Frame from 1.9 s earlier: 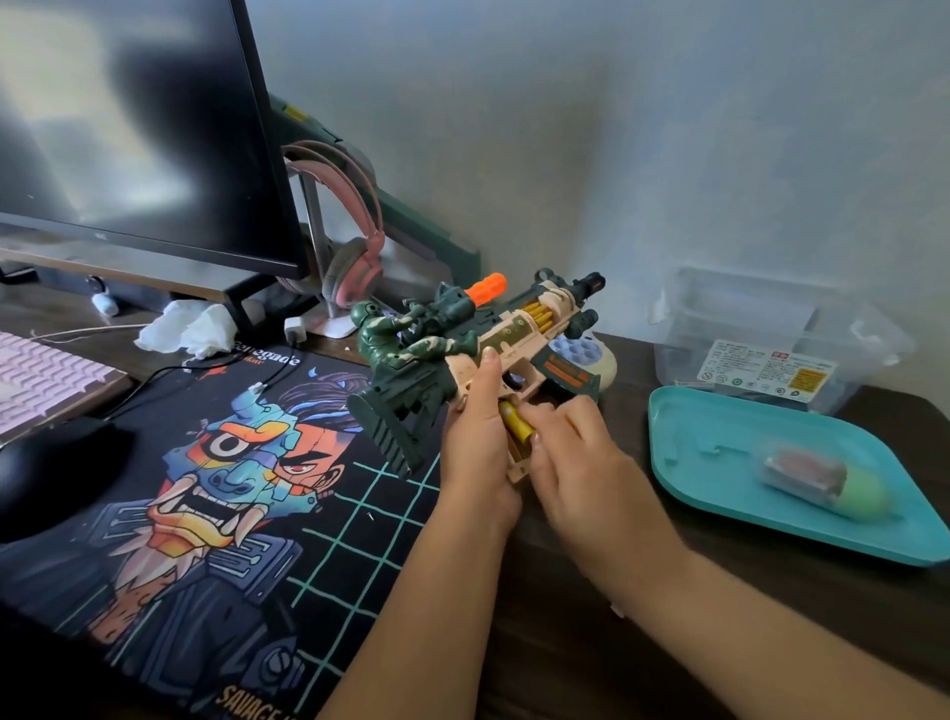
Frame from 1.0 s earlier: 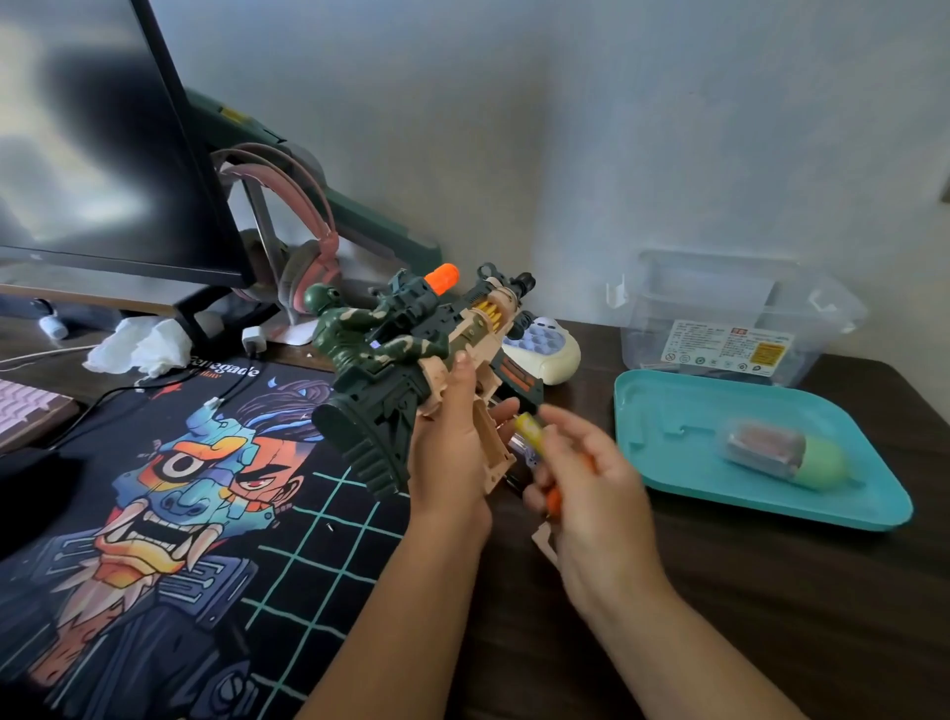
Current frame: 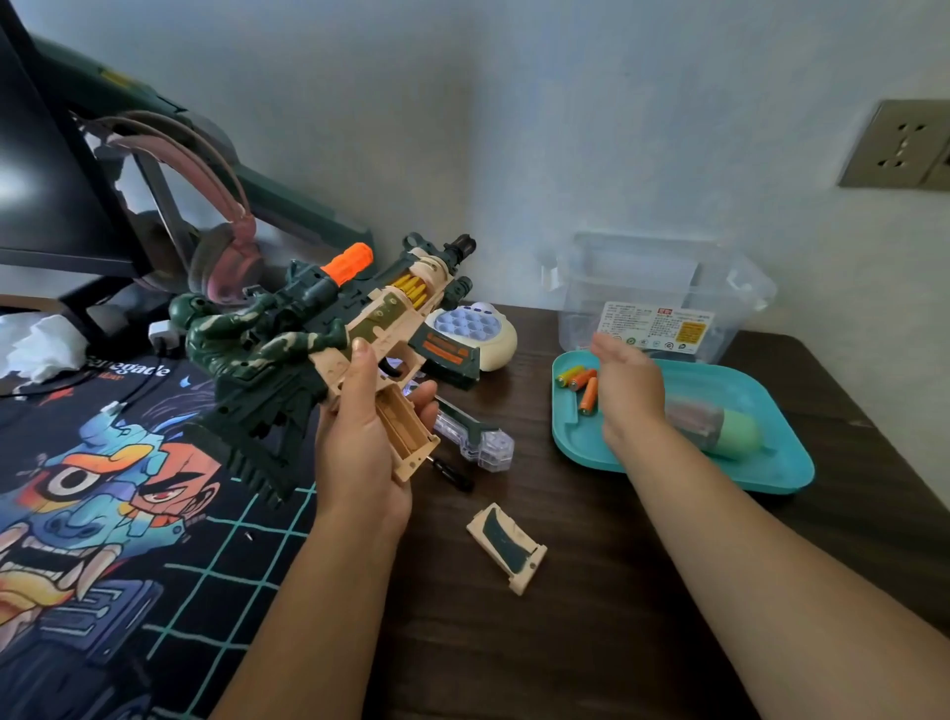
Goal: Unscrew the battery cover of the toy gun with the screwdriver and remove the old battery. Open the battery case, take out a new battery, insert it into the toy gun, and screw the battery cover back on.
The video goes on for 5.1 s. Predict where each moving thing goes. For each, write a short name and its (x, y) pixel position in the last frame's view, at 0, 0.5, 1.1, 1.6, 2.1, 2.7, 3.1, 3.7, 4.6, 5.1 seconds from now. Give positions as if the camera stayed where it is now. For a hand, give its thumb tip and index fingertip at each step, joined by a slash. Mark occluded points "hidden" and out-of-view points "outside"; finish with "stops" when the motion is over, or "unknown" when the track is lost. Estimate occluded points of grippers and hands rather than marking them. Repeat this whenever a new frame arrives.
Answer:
green and tan toy gun: (356, 338) (365, 337) (383, 359) (385, 379) stops
clear battery case body: (692, 422) (692, 422) (692, 422) (692, 422) (682, 422) (703, 413) (732, 431) (699, 450) (733, 424) (742, 461)
green battery case cap: (738, 435) (738, 435) (738, 435) (730, 434) (723, 434) (737, 393) (764, 405) (855, 388) (832, 429) (827, 424)
pile of assorted batteries: hidden hidden hidden hidden hidden hidden hidden (718, 415) (770, 420) hidden
left hand: (367, 339)/(396, 352) (369, 345)/(402, 354) (382, 371)/(412, 376) (414, 403)/(444, 452) (424, 407)/(379, 462) (723, 429)/(701, 378) (771, 459)/(769, 422) (755, 452)/(734, 420) (755, 461)/(738, 412) (798, 432)/(756, 435)
right hand: (609, 375)/(597, 332) (587, 361)/(564, 327) (639, 384)/(618, 375) (703, 415)/(710, 378) (701, 441)/(716, 391) (716, 392)/(753, 357) (710, 381)/(721, 357) (822, 371)/(829, 365) (832, 387)/(825, 399) (830, 384)/(812, 394)

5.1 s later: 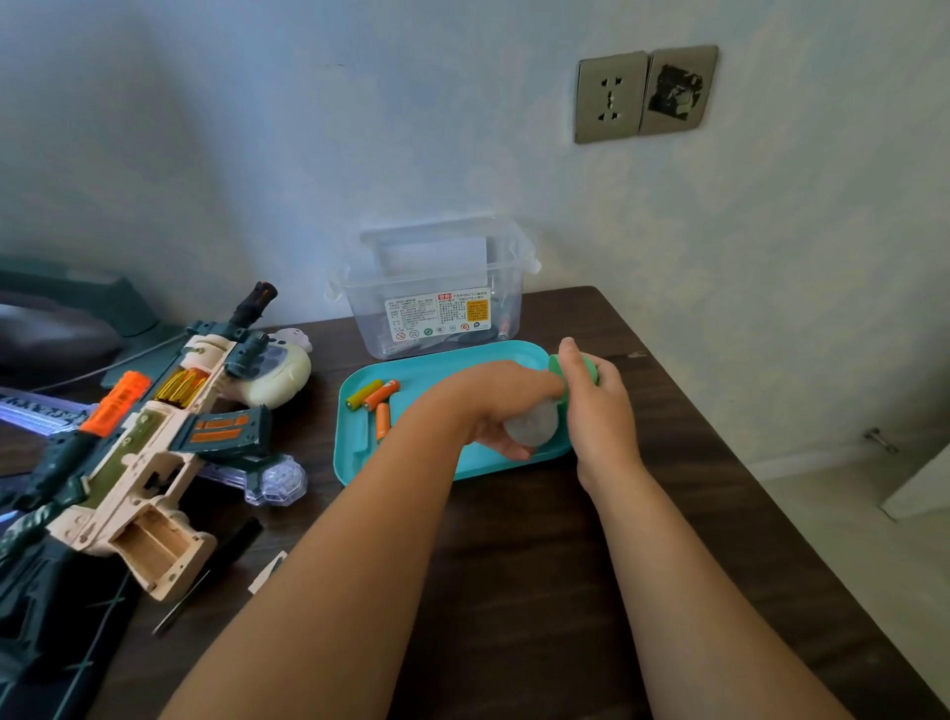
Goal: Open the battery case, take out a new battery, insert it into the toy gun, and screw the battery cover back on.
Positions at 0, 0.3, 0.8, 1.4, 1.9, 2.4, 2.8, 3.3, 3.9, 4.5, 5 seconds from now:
clear battery case body: (531, 423) (539, 413) (538, 397) (480, 389) (467, 395) (459, 372) (422, 365) stops
green battery case cap: (576, 373) (574, 374) (569, 369) (579, 371) (528, 354) (509, 342) (470, 351) (508, 351) stops
left hand: (561, 385)/(541, 394) (551, 378)/(536, 391) (553, 366)/(549, 380) (489, 363)/(488, 370) (478, 377)/(489, 365) (424, 341)/(428, 345) (359, 340)/(350, 332) (370, 356)/(364, 339) (483, 413)/(482, 408) (541, 420)/(515, 411) (502, 417)/(497, 395)
right hand: (571, 336)/(569, 346) (571, 336)/(567, 348) (583, 335)/(573, 351) (575, 327)/(578, 341) (509, 332)/(521, 328) (468, 338)/(494, 316) (446, 319)/(466, 321) (514, 374)/(509, 372) (513, 338)/(504, 356) (542, 407)/(560, 403) (558, 370)/(554, 368)

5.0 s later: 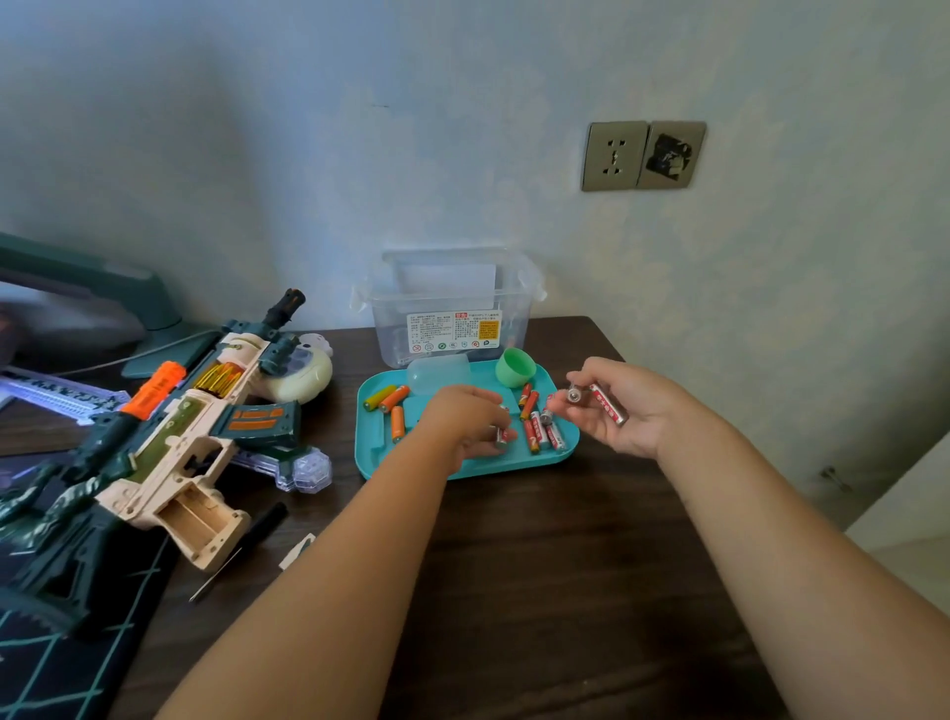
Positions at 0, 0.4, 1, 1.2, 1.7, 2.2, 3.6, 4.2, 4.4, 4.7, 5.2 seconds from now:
green and tan toy gun: (166, 439) (166, 439) (165, 436) (158, 438) (170, 431) (171, 350) (180, 391) (185, 389) (181, 381) (174, 380) (174, 387)
red and silver battery: (576, 395) hidden hidden hidden (251, 463) (298, 411) (215, 468) (222, 463) (222, 461) (223, 469) (223, 470)
red and silver battery: (607, 404) hidden hidden hidden hidden (321, 435) (272, 468) (293, 460) (297, 453) (304, 442) (268, 440)
red and silver battery: (500, 435) hidden hidden hidden hidden (336, 438) hidden hidden hidden (331, 459) (312, 463)
left hand: (511, 424)/(506, 405) (485, 395)/(464, 352) (190, 493)/(187, 488) (147, 523)/(144, 506) (152, 446)/(213, 446) (190, 395)/(212, 376) (201, 449)/(214, 413) (200, 447)/(214, 411) (197, 446)/(205, 408) (189, 449)/(196, 409) (192, 452)/(197, 413)
right hand: (565, 385)/(560, 384) (470, 375)/(468, 396) (246, 481)/(265, 508) (207, 515)/(240, 540) (217, 479)/(203, 485) (280, 394)/(246, 386) (211, 491)/(231, 468) (232, 466)/(256, 462) (246, 441)/(262, 450) (292, 433)/(277, 426) (270, 423)/(246, 417)

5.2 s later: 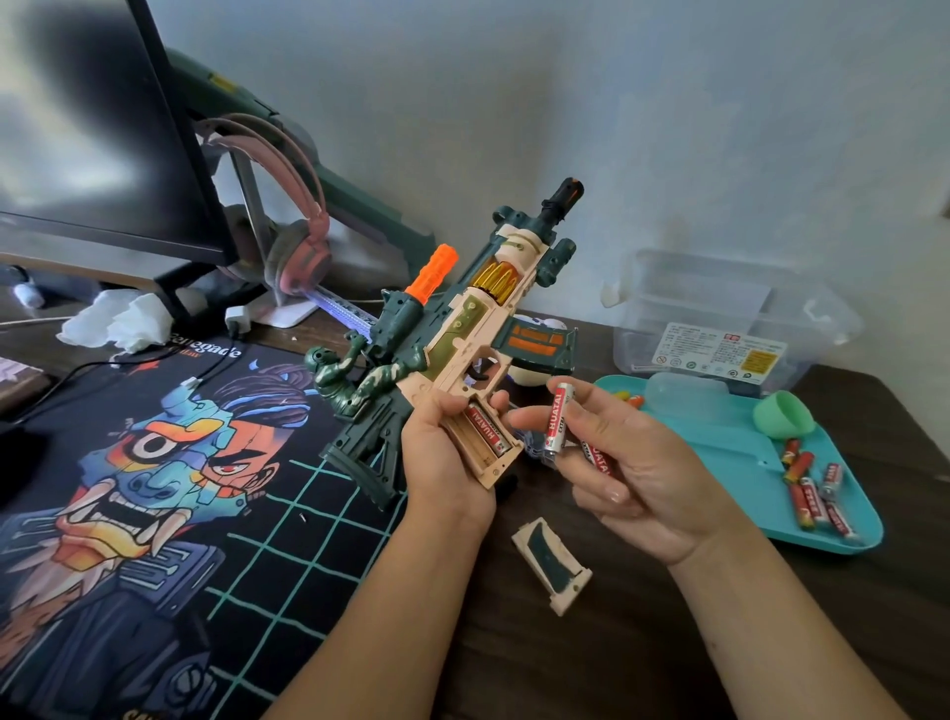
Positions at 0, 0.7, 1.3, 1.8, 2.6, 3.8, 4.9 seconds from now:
green and tan toy gun: (453, 338) (443, 344) (433, 347) (427, 348) (427, 348) (452, 353) (455, 350)
red and silver battery: (487, 429) (475, 415) (470, 415) (473, 418) (471, 419) hidden hidden
red and silver battery: (557, 419) (477, 436) (452, 428) hidden hidden hidden hidden
red and silver battery: (597, 457) (540, 449) (528, 430) (519, 415) (485, 407) (464, 423) hidden
left hand: (469, 404)/(476, 368) (466, 402)/(481, 376) (463, 398)/(484, 382) (452, 396)/(465, 373) (452, 398)/(457, 364) (462, 392)/(490, 385) (473, 391)/(492, 379)
right hand: (566, 403)/(540, 389) (478, 452)/(484, 433) (470, 450)/(453, 425) (515, 415)/(502, 392) (484, 403)/(475, 370) (469, 416)/(464, 411) (471, 401)/(447, 403)

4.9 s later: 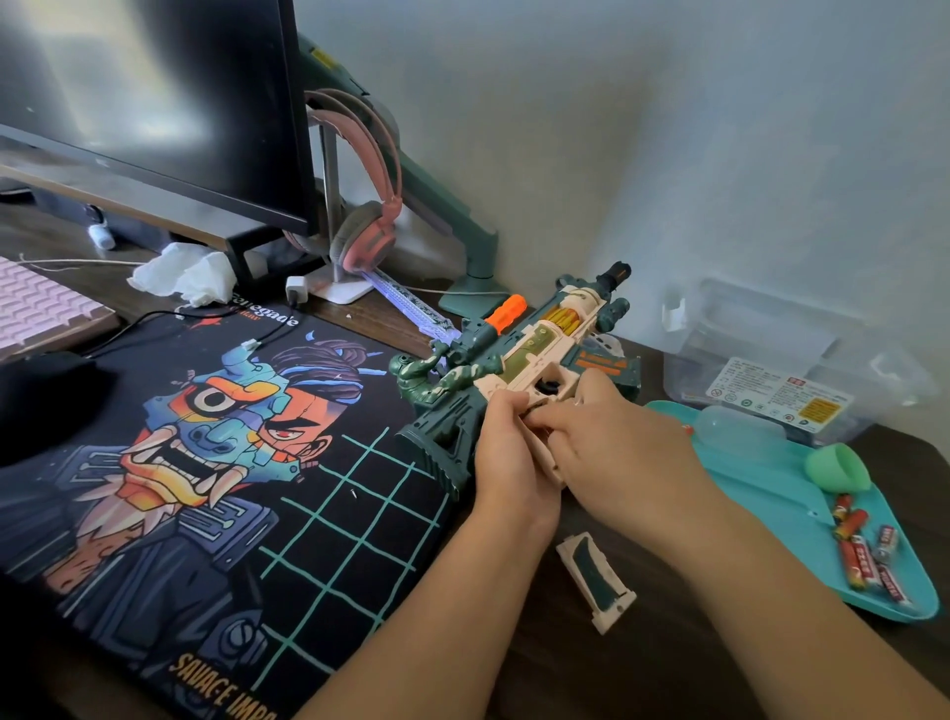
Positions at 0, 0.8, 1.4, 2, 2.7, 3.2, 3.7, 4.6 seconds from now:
green and tan toy gun: (522, 353) (513, 356) (518, 348) (487, 346) (506, 336) (497, 334) (505, 334) (532, 336)
tan and green battery cover: (595, 580) (595, 580) (595, 580) (595, 580) (580, 444) (557, 446) (534, 436) (543, 433)
red and silver battery: hidden (542, 427) (527, 424) (515, 422) (524, 425) (508, 409) hidden hidden
left hand: (534, 396)/(556, 387) (523, 396)/(547, 372) (526, 389)/(560, 372) (507, 390)/(524, 370) (522, 390)/(535, 365) (516, 390)/(531, 370) (485, 354)/(532, 354) (511, 347)/(549, 368)
right hand: (543, 407)/(512, 404) (516, 391)/(522, 368) (520, 403)/(522, 402) (606, 441)/(600, 438) (554, 450)/(577, 423) (533, 457)/(556, 408) (544, 481)/(521, 408) (543, 459)/(527, 399)

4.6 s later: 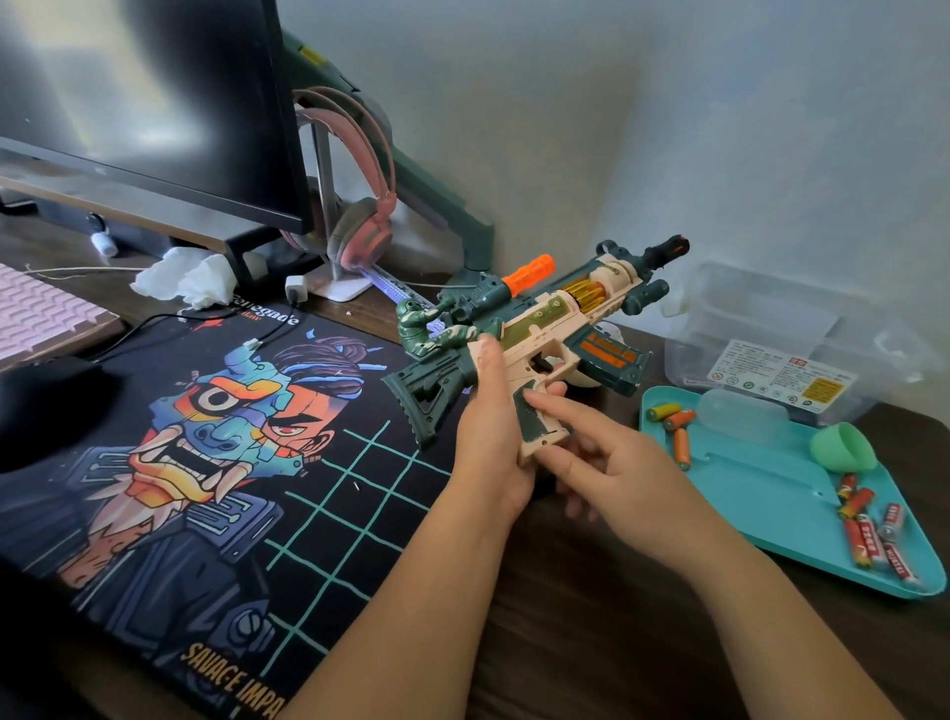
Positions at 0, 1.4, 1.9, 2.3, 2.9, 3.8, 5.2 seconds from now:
green and tan toy gun: (527, 324) (415, 260) (467, 277) (479, 288) (466, 296) (444, 299) (454, 277)
tan and green battery cover: (536, 417) (449, 364) (496, 386) (501, 392) (491, 395) (478, 390) (487, 386)
small black screwdriver: hidden (511, 492) (511, 492) (511, 492) (511, 492) (511, 492) (565, 395)
left hand: (507, 335)/(546, 355) (450, 311)/(447, 301) (495, 330)/(485, 316) (504, 341)/(493, 330) (493, 346)/(488, 333) (474, 344)/(474, 331) (484, 331)/(479, 320)
right hand: (540, 444)/(522, 386) (423, 462)/(413, 445) (519, 396)/(513, 390) (517, 414)/(515, 411) (514, 430)/(506, 407) (557, 458)/(513, 440) (576, 392)/(558, 382)

